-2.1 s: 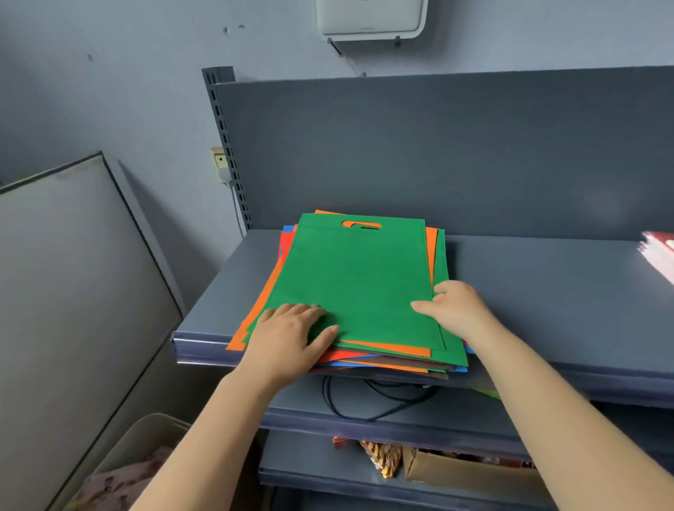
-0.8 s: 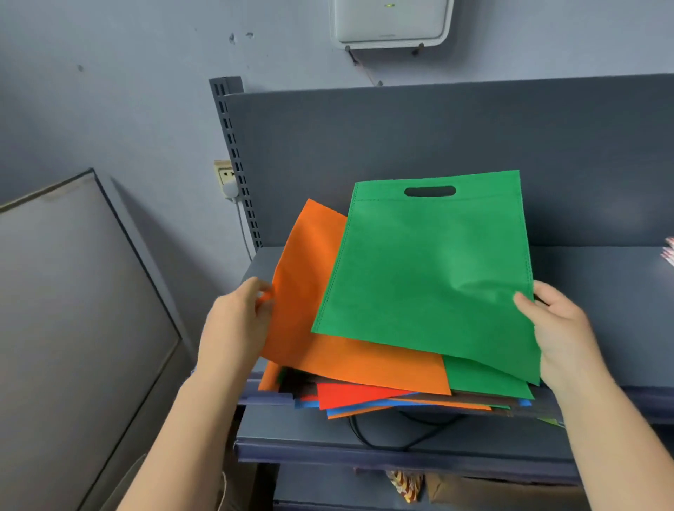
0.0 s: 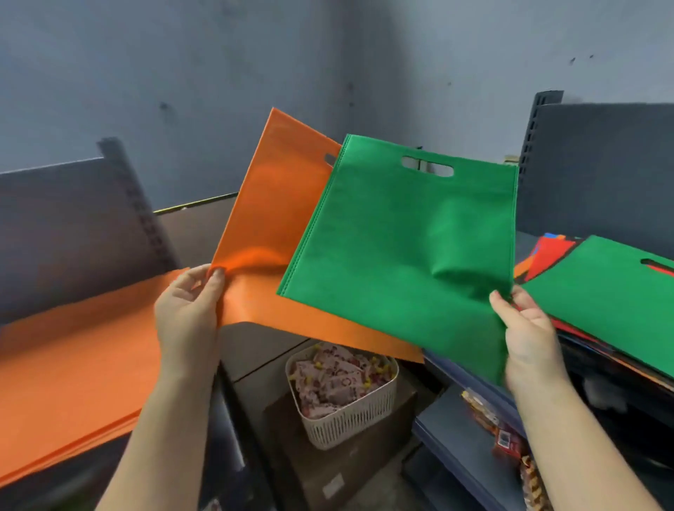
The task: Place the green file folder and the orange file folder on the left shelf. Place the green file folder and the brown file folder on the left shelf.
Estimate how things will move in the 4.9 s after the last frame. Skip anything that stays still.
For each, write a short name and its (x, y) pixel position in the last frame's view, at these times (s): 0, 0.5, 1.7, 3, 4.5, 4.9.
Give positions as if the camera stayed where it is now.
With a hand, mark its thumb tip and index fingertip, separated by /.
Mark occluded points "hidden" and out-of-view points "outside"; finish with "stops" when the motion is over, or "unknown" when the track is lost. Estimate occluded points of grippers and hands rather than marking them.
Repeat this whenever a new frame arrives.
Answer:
green flat bag with handle cutout: (413, 248) (221, 240) hidden hidden hidden hidden
orange flat bag with handle cutout: (279, 237) (74, 317) hidden hidden hidden (120, 351)
left hand: (220, 268)/(222, 265) outside unknown
right hand: (484, 296)/(484, 283) (279, 285)/(269, 273) unknown

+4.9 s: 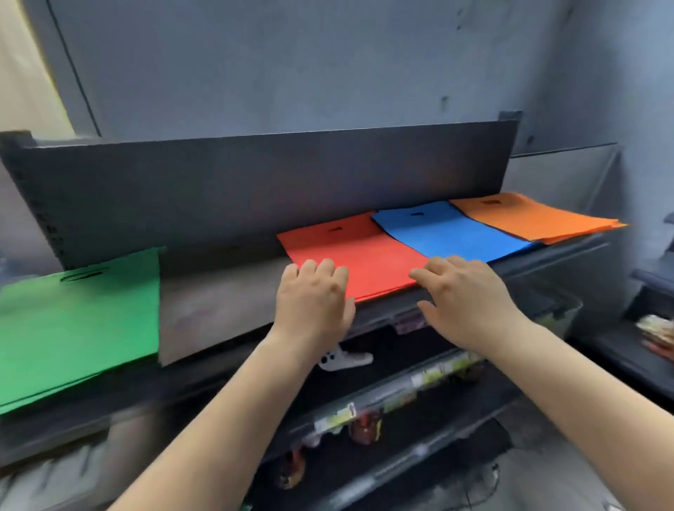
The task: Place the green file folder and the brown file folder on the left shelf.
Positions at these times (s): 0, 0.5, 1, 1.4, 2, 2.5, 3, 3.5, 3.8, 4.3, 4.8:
green flat bag with handle cutout: hidden outside outside outside outside outside outside outside outside outside (633, 161)
brown flat bag with handle cutout: hidden hidden hidden hidden hidden outside outside outside outside outside (620, 138)
left hand: (353, 292)/(341, 273) (576, 262)/(564, 250) outside outside outside outside outside outside outside outside (595, 184)/(604, 174)
right hand: (409, 295)/(404, 268) (641, 282)/(648, 253) outside outside outside outside outside outside outside outside outside

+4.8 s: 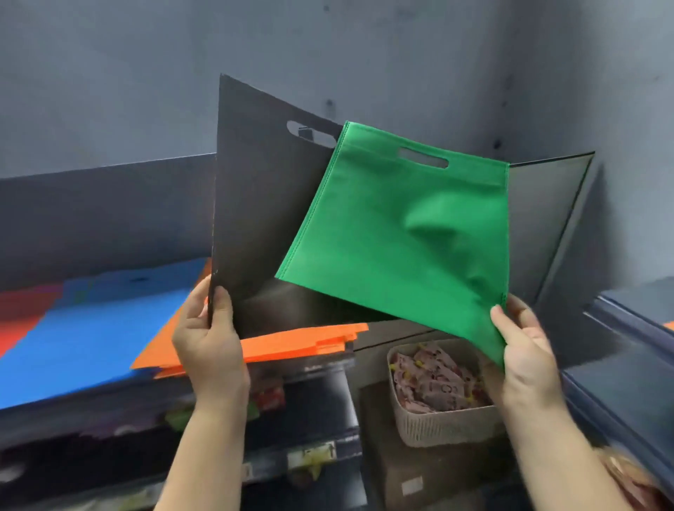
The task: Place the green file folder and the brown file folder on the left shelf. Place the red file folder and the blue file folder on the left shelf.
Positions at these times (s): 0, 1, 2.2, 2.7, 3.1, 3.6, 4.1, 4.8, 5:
green flat bag with handle cutout: (411, 227) outside outside outside outside stops
brown flat bag with handle cutout: (269, 205) hidden outside outside outside outside outside outside outside
right hand: (489, 308)/(494, 291) outside outside outside outside outside outside outside outside

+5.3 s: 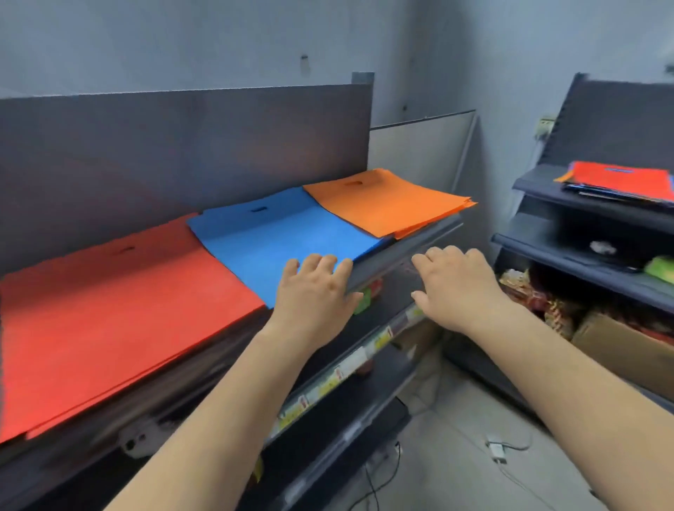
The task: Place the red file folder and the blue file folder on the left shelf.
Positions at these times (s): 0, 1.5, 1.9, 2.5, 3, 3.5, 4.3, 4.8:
red flat bag with handle cutout: (621, 179) (621, 179) (623, 184) (635, 188) (642, 189) (645, 185) (627, 158) (501, 144)
blue flat bag with handle cutout: hidden (626, 197) (626, 197) (626, 197) (588, 174) (586, 174) (577, 139) (466, 145)
left hand: (362, 286)/(349, 255) (602, 191)/(596, 183) (590, 185)/(592, 185) (592, 184)/(580, 182) (582, 184)/(570, 183) (571, 180)/(566, 178) (544, 157)/(553, 150) (456, 179)/(461, 172)
right hand: (404, 282)/(413, 257) (660, 197)/(668, 191) (664, 200)/outside outside outside outside outside (547, 174)/(553, 159)

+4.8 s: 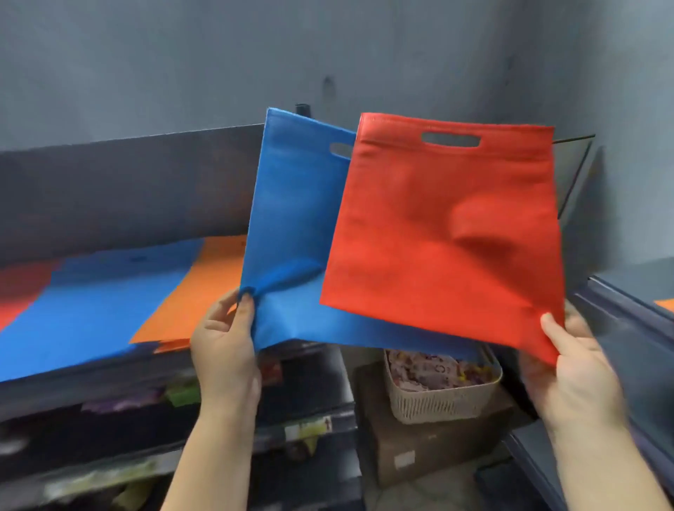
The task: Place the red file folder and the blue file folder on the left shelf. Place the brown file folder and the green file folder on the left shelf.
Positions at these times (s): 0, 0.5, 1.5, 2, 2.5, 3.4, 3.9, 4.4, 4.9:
red flat bag with handle cutout: (448, 232) (148, 235) outside outside outside hidden hidden hidden hidden
blue flat bag with handle cutout: (300, 237) (13, 291) (27, 324) stops
left hand: (245, 292)/(248, 284) outside outside outside outside (400, 347)/(415, 292) (656, 353)/(673, 315) outside outside
right hand: (535, 311)/(536, 287) (233, 299)/(227, 278) (78, 270)/(63, 249) outside outside/(12, 292) (492, 394)/(538, 332) outside outside outside

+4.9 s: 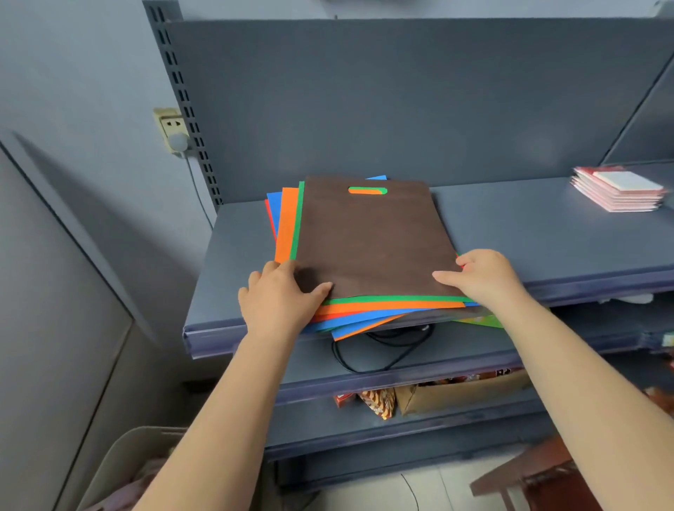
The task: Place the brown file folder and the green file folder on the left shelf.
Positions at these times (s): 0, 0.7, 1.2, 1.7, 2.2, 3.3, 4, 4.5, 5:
brown flat bag with handle cutout: (374, 238) (386, 233) (415, 236) (419, 229) (311, 282) hidden hidden hidden hidden
green flat bag with handle cutout: (298, 227) (307, 235) (320, 243) (328, 253) hidden hidden hidden hidden hidden
left hand: (327, 278)/(298, 270) (302, 270)/(314, 264) (305, 276)/(298, 273) (301, 284)/(306, 264) unknown
right hand: (433, 273)/(456, 261) (449, 254)/(468, 250) (497, 246)/(492, 253) (514, 246)/(509, 230) (483, 334)/(466, 298) unknown

